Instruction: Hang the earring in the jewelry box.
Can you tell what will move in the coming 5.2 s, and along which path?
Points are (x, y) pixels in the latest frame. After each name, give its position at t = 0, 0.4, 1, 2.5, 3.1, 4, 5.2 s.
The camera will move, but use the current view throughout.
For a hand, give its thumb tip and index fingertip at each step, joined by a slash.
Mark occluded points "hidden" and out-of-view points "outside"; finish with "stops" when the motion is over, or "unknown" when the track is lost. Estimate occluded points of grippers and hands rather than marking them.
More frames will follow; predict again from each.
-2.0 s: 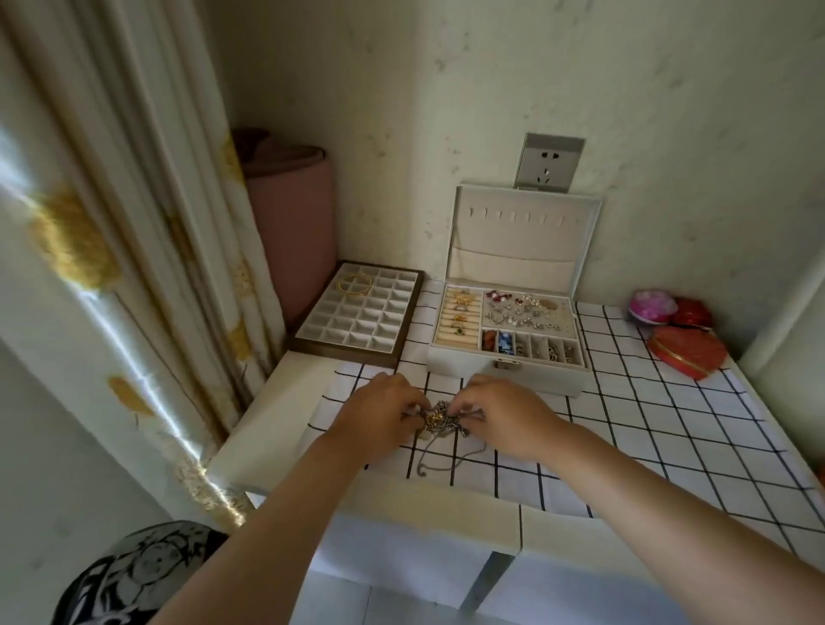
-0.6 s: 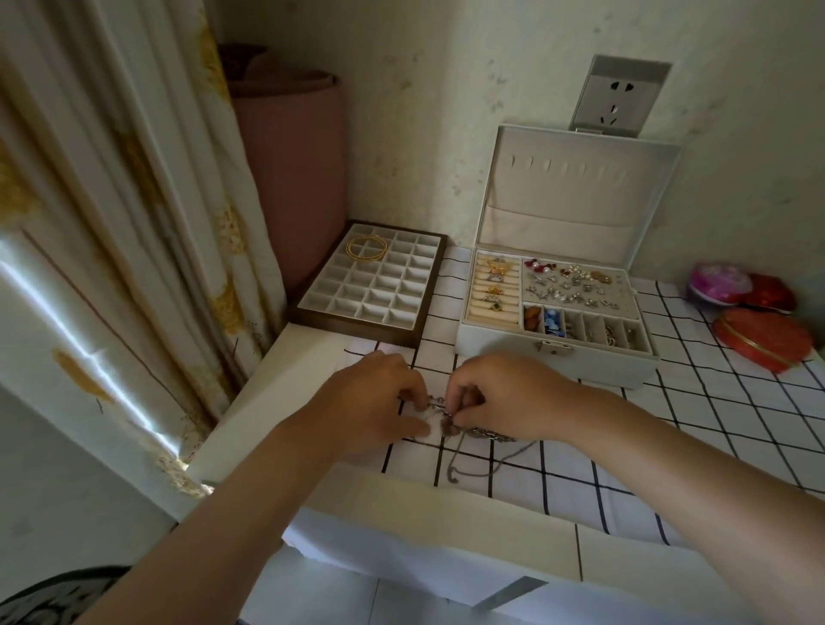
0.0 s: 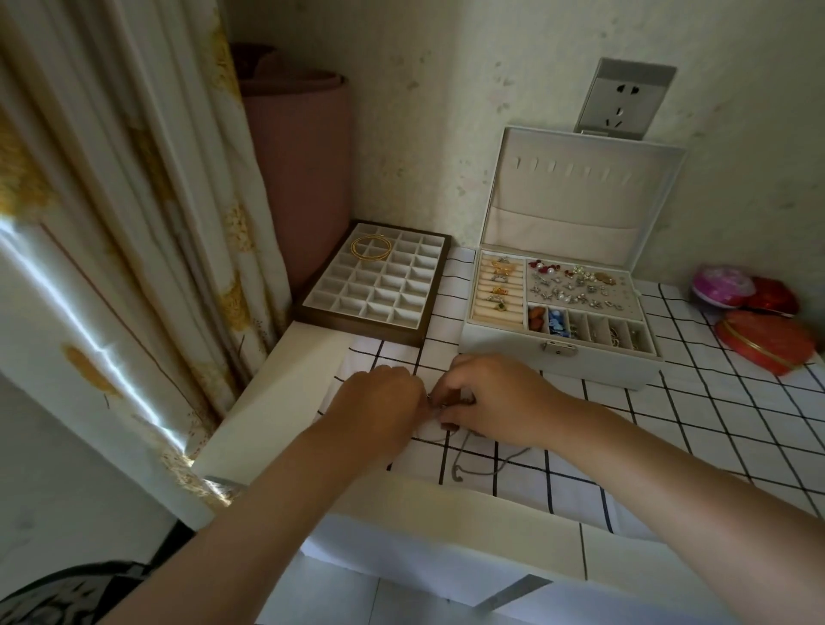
thin gold necklace with small charms: hidden (461, 411) (461, 411) hidden (452, 393) (432, 356) (388, 366)
tangle of silver chains: (474, 441) (485, 422) (485, 422) (474, 426) (482, 425) (472, 416) (472, 416)
left hand: (419, 403)/(421, 406) (434, 353)/(447, 375) (434, 366)/(438, 369) (406, 369)/(421, 346) (414, 384)/(424, 362) (402, 352)/(408, 363) (356, 344)/(363, 353)
right hand: (435, 415)/(425, 406) (454, 362)/(443, 365) (447, 350)/(441, 358) (444, 402)/(438, 398) (445, 375)/(448, 380) (463, 327)/(455, 340) (421, 351)/(393, 331)

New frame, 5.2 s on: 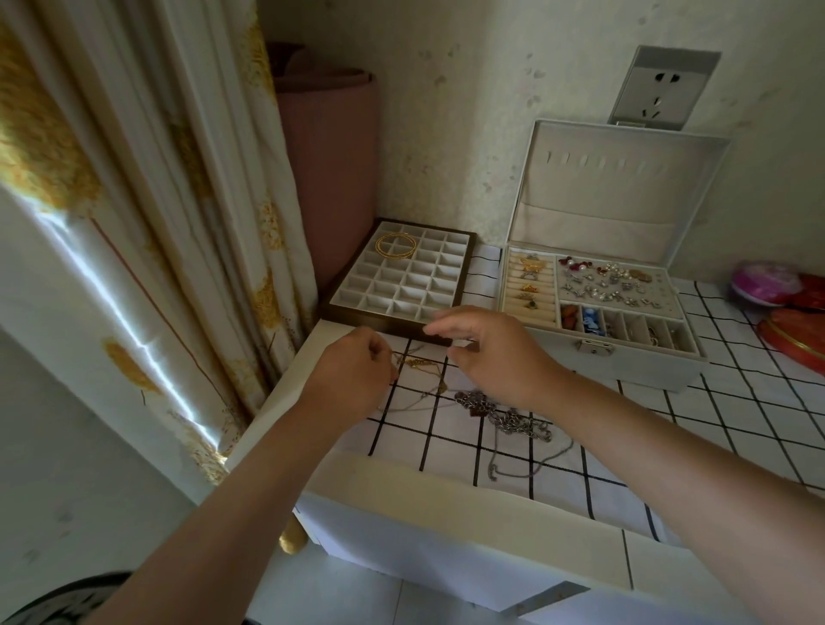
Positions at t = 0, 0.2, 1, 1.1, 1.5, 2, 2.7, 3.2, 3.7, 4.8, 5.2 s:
thin gold necklace with small charms: (420, 365) (421, 366) (407, 341) (403, 338) (417, 363) (423, 333) (446, 336) (496, 324) (466, 312) (598, 194) (585, 137)
left hand: (385, 343)/(393, 351) (396, 341)/(405, 346) (382, 325)/(392, 331) (377, 330)/(387, 337) (394, 339)/(395, 352) (381, 329)/(387, 342) (386, 343)/(389, 352) (485, 324)/(492, 326) (421, 270)/(404, 309) (581, 196)/(553, 222) (560, 141)/(552, 159)
right hand: (451, 350)/(423, 329) (442, 349)/(428, 335) (419, 354)/(410, 361) (427, 349)/(413, 343) (442, 362)/(432, 358) (454, 322)/(447, 335) (476, 317)/(522, 352) (492, 300)/(510, 333) (506, 318)/(505, 354) (609, 195)/(595, 216) (597, 127)/(585, 156)

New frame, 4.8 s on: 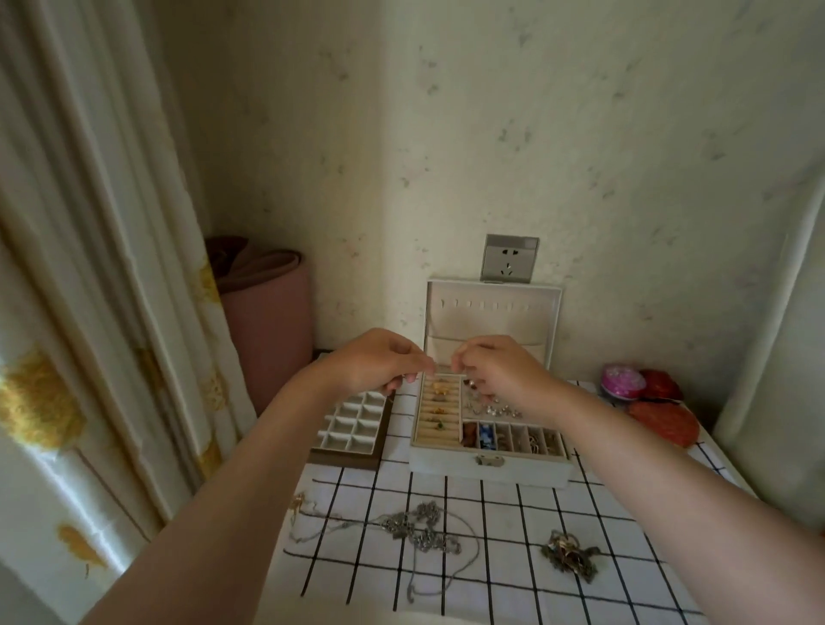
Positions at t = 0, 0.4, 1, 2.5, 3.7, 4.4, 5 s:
thin gold necklace with small charms: (441, 372) (445, 320) stops
left hand: (439, 365)/(424, 382) (435, 311)/(432, 322) (426, 299)/(425, 317) (426, 367)/(444, 331) (412, 362)/(421, 349) (295, 494)/(305, 482) (295, 479)/(291, 477)
right hand: (463, 357)/(453, 375) (458, 300)/(454, 319) (448, 294)/(450, 304) (455, 303)/(453, 314) (437, 347)/(428, 345) (319, 508)/(320, 506) (309, 492)/(303, 469)

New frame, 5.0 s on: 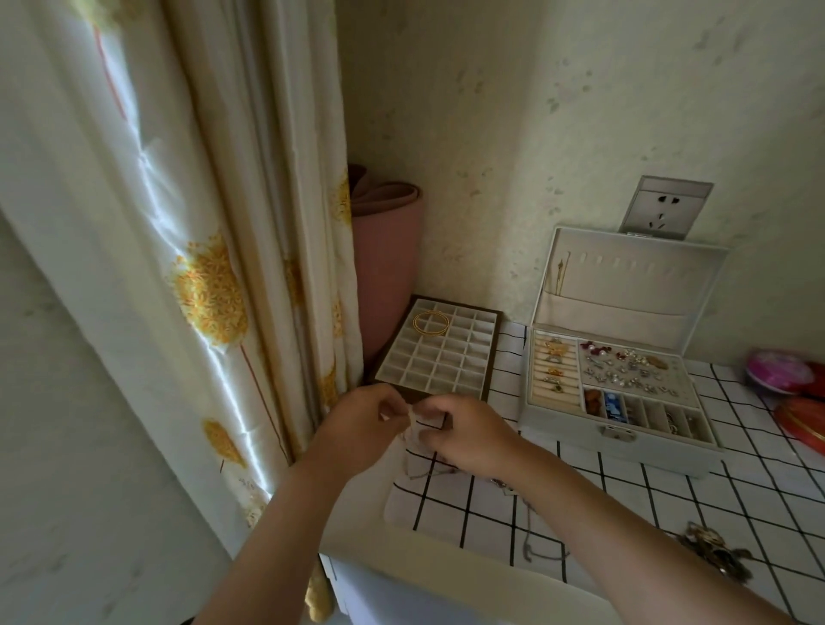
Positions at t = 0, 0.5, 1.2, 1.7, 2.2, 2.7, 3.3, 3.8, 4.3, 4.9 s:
thin gold pendant necklace: (410, 432) (444, 390) (509, 392) (520, 404) (540, 358) (602, 274) (583, 269) (585, 271) stops
left hand: (406, 417)/(406, 414) (438, 386)/(445, 385) (460, 382)/(466, 392) (483, 397)/(495, 392) (585, 293)/(591, 312) (601, 246)/(598, 263) (568, 250)/(566, 263) (581, 275)/(586, 285) (570, 301)/(582, 282) (606, 300)/(616, 299)
right hand: (421, 432)/(411, 409) (450, 386)/(444, 389) (569, 373)/(582, 400) (550, 363)/(543, 389) (593, 300)/(592, 325) (622, 251)/(614, 266) (596, 246)/(596, 256) (569, 298)/(558, 299) (589, 284)/(585, 298) (580, 323)/(573, 313)

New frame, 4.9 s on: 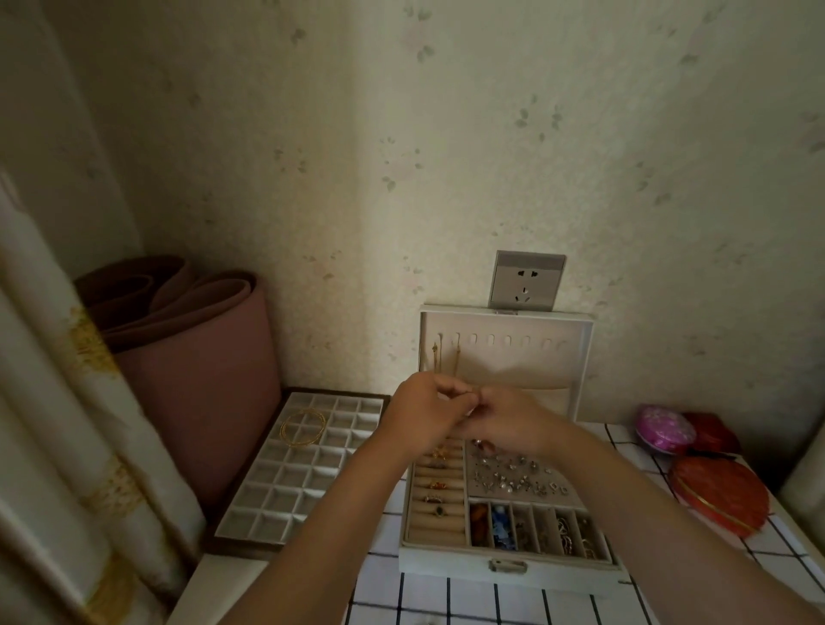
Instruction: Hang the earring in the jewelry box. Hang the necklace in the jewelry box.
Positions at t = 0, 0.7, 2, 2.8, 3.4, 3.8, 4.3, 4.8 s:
left hand: (478, 395)/(487, 395) (434, 417)/(454, 365) (438, 482)/(439, 464) outside outside (359, 621)/outside (346, 604)/(344, 623) (340, 613)/(336, 618)
right hand: (453, 427)/(444, 418) (464, 342)/(463, 360) (448, 461)/(434, 460) outside outside (395, 617)/outside (406, 617)/(401, 615) (427, 558)/(416, 574)

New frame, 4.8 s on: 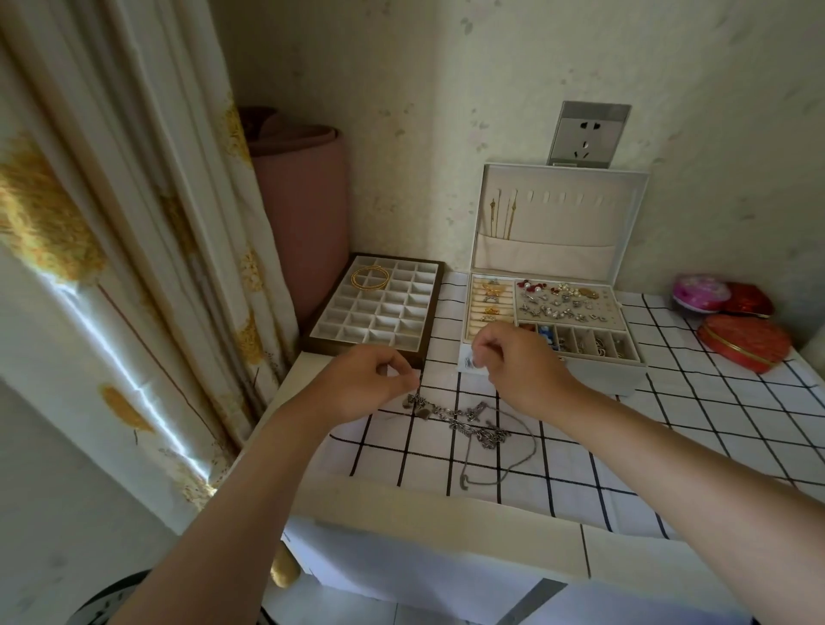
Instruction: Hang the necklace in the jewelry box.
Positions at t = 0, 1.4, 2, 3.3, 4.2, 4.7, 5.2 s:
tangle of silver chains: (472, 425) (440, 429) (477, 420) (492, 416) (499, 413) (492, 426) (492, 426)
thin silver pendant necklace: (425, 397) (409, 463) (409, 463) (426, 445) (439, 421) (413, 415) (427, 382)
left hand: (418, 372)/(414, 377) (393, 418)/(397, 420) (372, 406)/(377, 420) (421, 397)/(430, 389) (428, 379)/(435, 391) (379, 329)/(352, 346) (356, 338)/(340, 353)
right hand: (484, 348)/(475, 358) (422, 406)/(422, 408) (468, 364)/(465, 376) (486, 359)/(480, 368) (499, 356)/(497, 365) (474, 397)/(457, 389) (470, 379)/(461, 386)

